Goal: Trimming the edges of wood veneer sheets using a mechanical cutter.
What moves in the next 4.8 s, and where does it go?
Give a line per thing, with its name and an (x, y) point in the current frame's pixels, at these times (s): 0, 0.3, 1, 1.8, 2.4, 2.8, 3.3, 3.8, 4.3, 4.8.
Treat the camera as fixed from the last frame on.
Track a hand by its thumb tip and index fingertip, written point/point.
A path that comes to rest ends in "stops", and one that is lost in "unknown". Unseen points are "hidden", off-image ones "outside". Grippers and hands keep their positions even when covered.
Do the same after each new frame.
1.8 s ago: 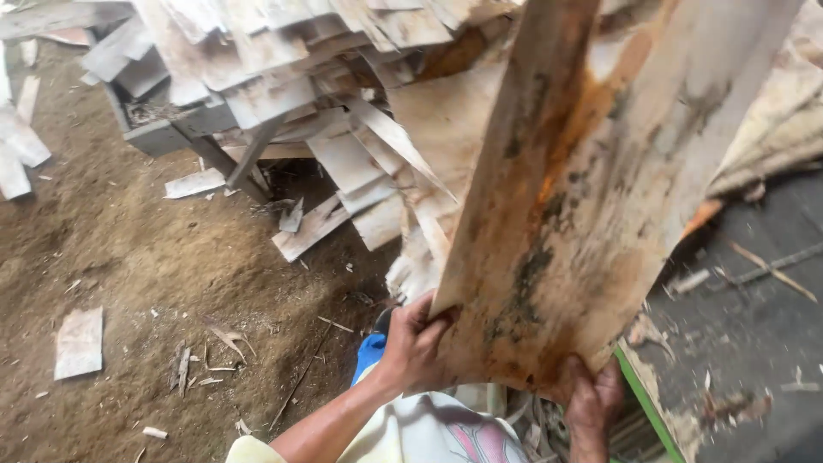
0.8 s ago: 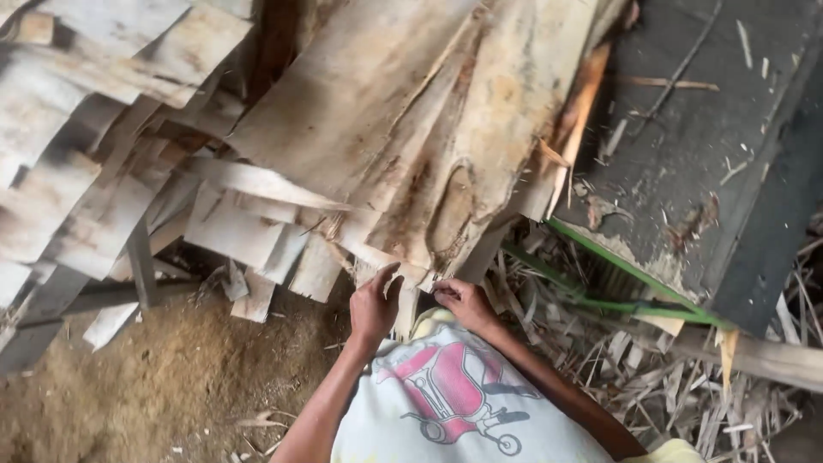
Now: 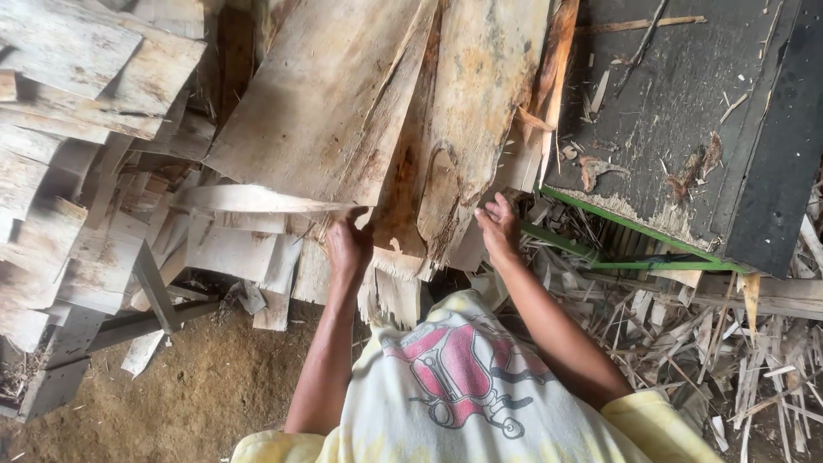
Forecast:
long veneer sheet with orange spot: (478, 84) (479, 84) (492, 100) (740, 155) outside outside outside outside outside outside
curved pale veneer strip: (257, 199) (257, 199) (253, 241) (341, 242) (567, 348) (708, 409) hidden hidden hidden hidden
left hand: (371, 221)/(361, 210) (374, 247)/(373, 227) (382, 269)/(385, 267) (501, 314)/(500, 309) (801, 430)/(793, 431) (759, 386)/(750, 385) (675, 279)/(649, 273) (717, 274)/(701, 262) (738, 247)/(733, 222) (749, 224)/(736, 200)
right hand: (478, 210)/(497, 193) (480, 204)/(497, 194) (503, 194)/(508, 188) (642, 255)/(656, 250) outside outside (754, 350)/(781, 333) (772, 383)/(770, 372) outside outside

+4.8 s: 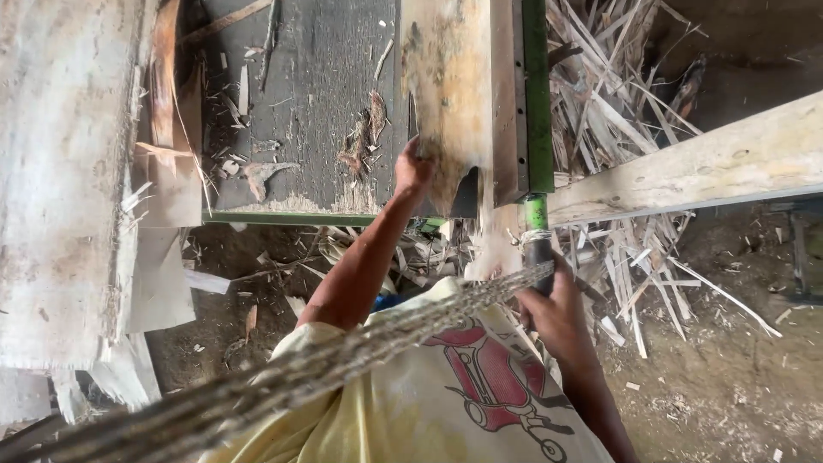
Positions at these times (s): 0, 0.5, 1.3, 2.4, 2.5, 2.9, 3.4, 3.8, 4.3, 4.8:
long veneer sheet with orange spot: (447, 77) (439, 84) (403, 70) (424, 78) (425, 79) (437, 77) (434, 85) (432, 93) (442, 101) (443, 110)
green cutter blade lever with black handle: (530, 116) (528, 115) (501, 123) (518, 118) (519, 119) (521, 113) (517, 114) (510, 124) (509, 131) (496, 149)
left hand: (434, 160)/(421, 137) (430, 149)/(414, 130) (385, 184)/(391, 175) (388, 170)/(392, 144) (394, 189)/(398, 165) (414, 204)/(393, 164) (422, 204)/(400, 162) (424, 205)/(401, 166) (425, 187)/(410, 165) (427, 196)/(408, 155)
right hand: (516, 292)/(532, 255) (524, 273)/(538, 240) (504, 289)/(504, 269) (512, 289)/(522, 270) (513, 289)/(523, 268) (513, 289)/(523, 263) (513, 290)/(522, 271) (503, 288)/(515, 270) (491, 286)/(506, 267) (488, 291)/(496, 279)

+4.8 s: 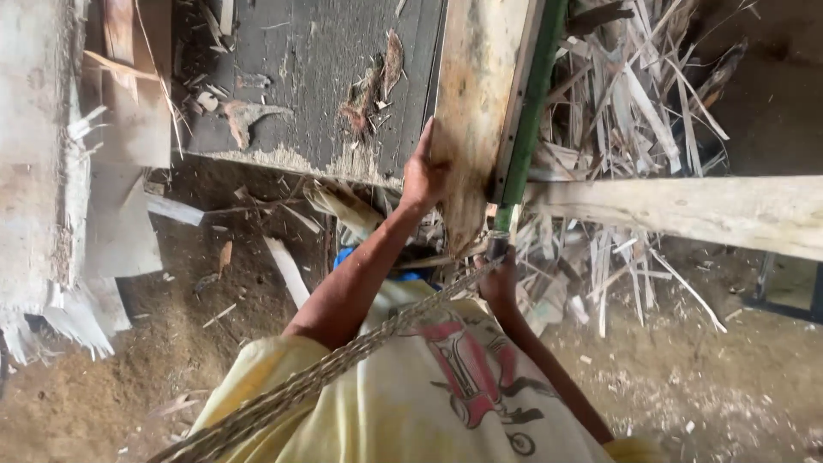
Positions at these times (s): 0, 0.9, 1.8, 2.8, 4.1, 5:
long veneer sheet with orange spot: (478, 71) (441, 32) (354, 94) (309, 107) (280, 106) (276, 155)
green cutter blade lever with black handle: (523, 122) (537, 88) (530, 135) (471, 74) stops
thin veneer offcut strip: hidden hidden (417, 106) hidden (427, 260) hidden
left hand: (446, 165)/(431, 117) (409, 171)/(395, 134) (293, 185)/(285, 137) (133, 273)/(165, 226) (190, 211)/(196, 203) (143, 208)/(136, 170)
right hand: (493, 272)/(504, 262) (501, 268)/(520, 253) (503, 293)/(494, 254) (369, 105)/(370, 96) (499, 284)/(483, 279) (347, 159)/(344, 163)

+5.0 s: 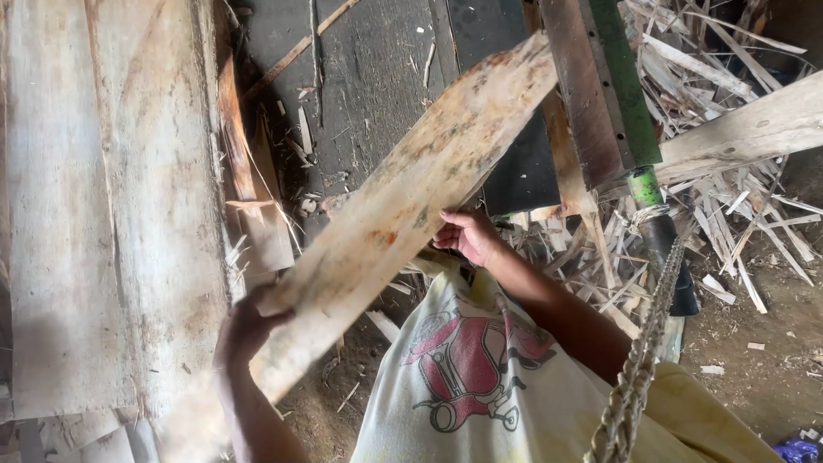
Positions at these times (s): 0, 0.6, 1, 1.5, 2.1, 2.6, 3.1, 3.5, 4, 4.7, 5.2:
long veneer sheet with orange spot: (386, 231) (361, 209) (330, 146) (337, 150) (347, 149) (346, 157) (331, 156) (415, 113) (489, 136) (510, 96) (496, 107)
green cutter blade lever with black handle: (615, 96) (615, 96) (632, 110) (642, 113) (660, 121) (729, 107) (619, 109) (662, 81) (655, 75) (669, 88) (680, 88)
left hand: (301, 313)/(283, 284) (338, 230)/(340, 226) (326, 167)/(298, 164) (330, 155)/(335, 156) (405, 142)/(393, 151) (404, 154)/(400, 155) (405, 160)/(400, 163) (447, 161)/(438, 162) (472, 191)/(469, 179) (493, 212)/(496, 200) (504, 190)/(491, 143)
right hand: (444, 213)/(442, 217) (441, 232)/(435, 235) (711, 243)/(660, 238) (633, 264)/(649, 240) (644, 250)/(662, 218) (703, 253)/(714, 218) (610, 252)/(616, 242) (640, 264)/(650, 241) (635, 259)/(648, 234) (644, 257)/(653, 226) (650, 255)/(659, 226)

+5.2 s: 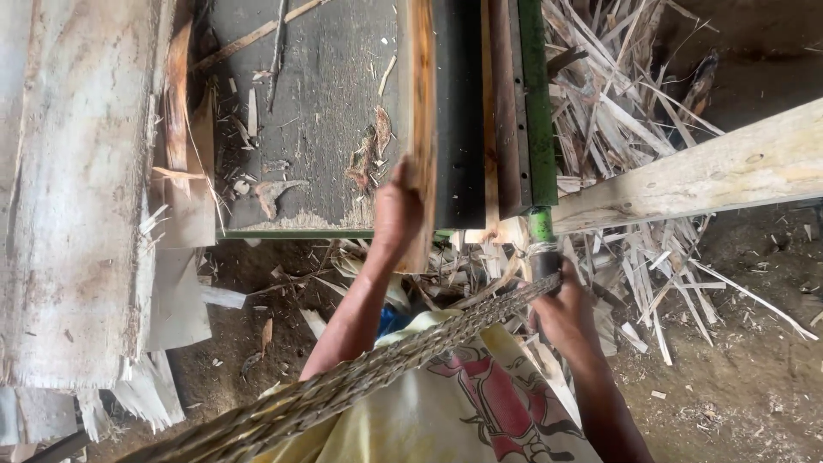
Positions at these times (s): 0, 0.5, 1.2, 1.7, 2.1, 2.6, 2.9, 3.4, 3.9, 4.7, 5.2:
long veneer sheet with orange spot: (417, 116) (427, 122) (417, 104) (412, 118) (419, 118) (450, 91) (460, 84) (454, 90) (436, 87) (377, 111) (334, 130)
green cutter blade lever with black handle: (529, 122) (529, 125) (524, 128) (533, 129) (530, 120) (532, 123) (533, 123) (530, 120) (504, 126) (496, 109) (502, 112)
left hand: (412, 197)/(409, 149) (415, 251)/(384, 225) (410, 231)/(415, 200) (382, 239)/(356, 221) (408, 247)/(409, 238) (441, 201)/(440, 190) (450, 185)/(444, 170) (444, 173)/(440, 162) (424, 187)/(423, 174) (341, 226)/(337, 218) (305, 203)/(334, 204)
right hand: (522, 283)/(540, 259) (525, 282)/(538, 267) (532, 288)/(538, 260) (528, 280)/(541, 260) (529, 281)/(542, 259) (530, 280)/(543, 259) (528, 277)/(545, 254) (536, 280)/(547, 258) (505, 280)/(514, 267) (501, 277)/(519, 258) (503, 282)/(527, 264)

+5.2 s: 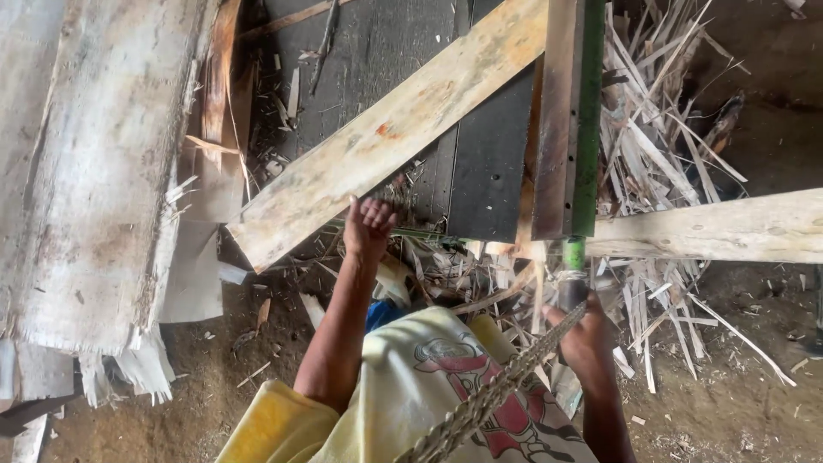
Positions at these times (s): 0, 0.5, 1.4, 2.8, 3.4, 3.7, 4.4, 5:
long veneer sheet with orange spot: (392, 129) (391, 127) (289, 89) (300, 46) (301, 69) (279, 57) (262, 120) (302, 200)
green cutter blade lever with black handle: (576, 141) (580, 143) (590, 143) (588, 151) (564, 152) (559, 152) (589, 158) (569, 201)
left hand: (351, 197)/(377, 202) (390, 161)/(403, 165) (257, 115)/(254, 121) (333, 78)/(300, 74) (336, 88)/(318, 85) (332, 84)/(310, 75) (306, 158)/(284, 137) (322, 262)/(315, 250)
right hand: (550, 309)/(573, 294) (548, 310)/(570, 294) (554, 310)/(567, 294) (556, 319)/(571, 302) (526, 314)/(535, 309) (522, 306)/(532, 298) (584, 328)/(567, 301) (509, 314)/(504, 296)

